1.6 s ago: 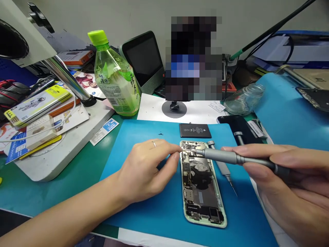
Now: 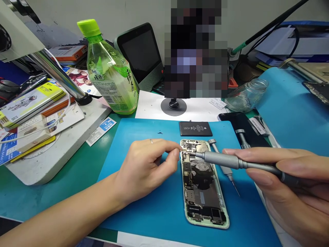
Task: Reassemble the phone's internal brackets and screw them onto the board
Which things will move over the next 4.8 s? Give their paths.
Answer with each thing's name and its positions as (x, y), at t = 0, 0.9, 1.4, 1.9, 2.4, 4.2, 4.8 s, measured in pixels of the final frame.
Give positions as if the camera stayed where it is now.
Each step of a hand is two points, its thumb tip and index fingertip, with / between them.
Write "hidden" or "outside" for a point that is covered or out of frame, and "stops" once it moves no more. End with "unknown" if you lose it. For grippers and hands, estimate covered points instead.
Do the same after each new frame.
grey precision screwdriver: (241, 163) (241, 161) (242, 157) (242, 158) (241, 158) (221, 165) (201, 154)
left hand: (175, 147)/(181, 155) (176, 149)/(183, 153) (177, 151)/(183, 156) (177, 151)/(182, 157) (178, 151)/(181, 159) (199, 171)/(201, 161) (198, 173)/(193, 169)
right hand: (241, 165)/(260, 165) (241, 162)/(263, 161) (241, 155)/(275, 154) (241, 156)/(275, 156) (243, 157)/(268, 154) (214, 178)/(251, 155) (192, 165)/(207, 136)

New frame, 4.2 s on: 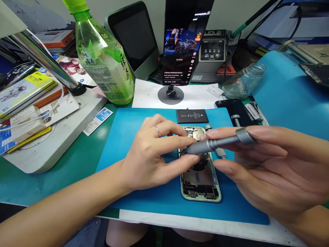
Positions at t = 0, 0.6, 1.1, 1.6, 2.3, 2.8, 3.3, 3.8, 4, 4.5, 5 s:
grey precision screwdriver: (216, 143) (197, 135) (217, 142) (221, 149) (206, 153) (205, 154) (201, 167) (204, 167) (205, 167) (200, 165) (199, 168)
left hand: (195, 152)/(197, 143) (195, 154)/(190, 151) (182, 212)/(193, 184) (192, 205)/(188, 177) (192, 205)/(188, 176) (191, 202)/(183, 184) (190, 203)/(174, 197) (188, 203)/(178, 188) stops
right hand: (209, 157)/(244, 127) (189, 147)/(203, 114) (211, 156)/(239, 123) (206, 154)/(208, 145) (198, 163)/(205, 140) (199, 164)/(200, 141) (191, 167)/(190, 158) unknown

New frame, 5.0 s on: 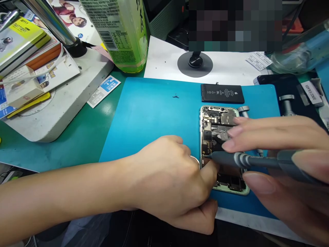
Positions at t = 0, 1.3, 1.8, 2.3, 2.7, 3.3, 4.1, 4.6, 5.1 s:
grey precision screwdriver: (252, 162) (327, 109) (307, 100) (313, 98) (325, 99) (287, 92) (265, 106) (287, 98) (309, 104)

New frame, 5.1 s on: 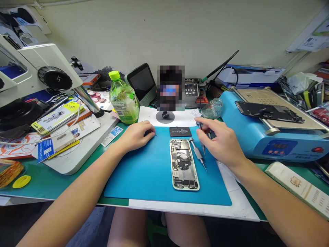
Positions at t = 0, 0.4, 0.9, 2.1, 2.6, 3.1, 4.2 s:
grey precision screwdriver: (202, 136) (201, 135) (200, 135) hidden hidden (191, 159) (191, 159)
left hand: (156, 136)/(153, 132) (156, 137)/(154, 134) (157, 137)/(154, 134) (178, 151)/(171, 159) (176, 149)/(172, 158) (174, 159)/(175, 158) (174, 157)/(176, 158)
right hand: (195, 129)/(196, 121) (194, 129)/(195, 122) (193, 129)/(194, 121) (179, 160)/(175, 156) (178, 158)/(177, 159) (181, 157)/(178, 159) (181, 157)/(179, 158)

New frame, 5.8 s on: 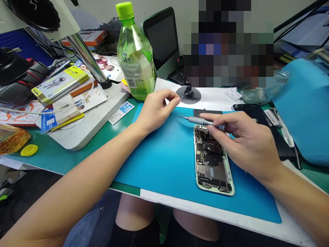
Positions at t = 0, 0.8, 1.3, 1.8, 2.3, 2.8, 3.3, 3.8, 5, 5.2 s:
grey precision screwdriver: (203, 121) (200, 123) (217, 116) (241, 115) (238, 118) (236, 118) stops
left hand: (178, 99)/(179, 104) (179, 100)/(180, 104) (178, 103)/(179, 108) (177, 130)/(174, 132) (186, 124)/(187, 122) (189, 122)/(191, 123) stops
right hand: (210, 128)/(212, 126) (205, 128)/(206, 126) (223, 117)/(231, 113) (248, 110)/(253, 107) (247, 113)/(248, 112) (243, 113)/(246, 111) (242, 115)/(245, 113) (243, 114)/(246, 112) (242, 113)/(245, 110) (239, 113)/(244, 110)

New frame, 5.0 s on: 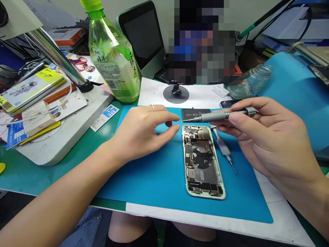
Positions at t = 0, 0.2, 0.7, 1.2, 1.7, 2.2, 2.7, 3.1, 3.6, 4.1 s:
left hand: (174, 124)/(177, 123) (174, 123)/(177, 124) (175, 124)/(177, 125) (174, 122)/(177, 126) (175, 123)/(177, 127) (174, 123)/(175, 129) (173, 122)/(176, 129) (182, 116)/(182, 122) (181, 111)/(183, 117) (181, 112)/(183, 119)
right hand: (226, 111)/(230, 107) (224, 111)/(229, 106) (227, 114)/(231, 108) (227, 114)/(230, 108) (224, 115)/(229, 110) (224, 114)/(229, 111) (225, 114)/(231, 110) (229, 114)/(233, 110) (228, 118)/(237, 113) (227, 119)/(239, 114)

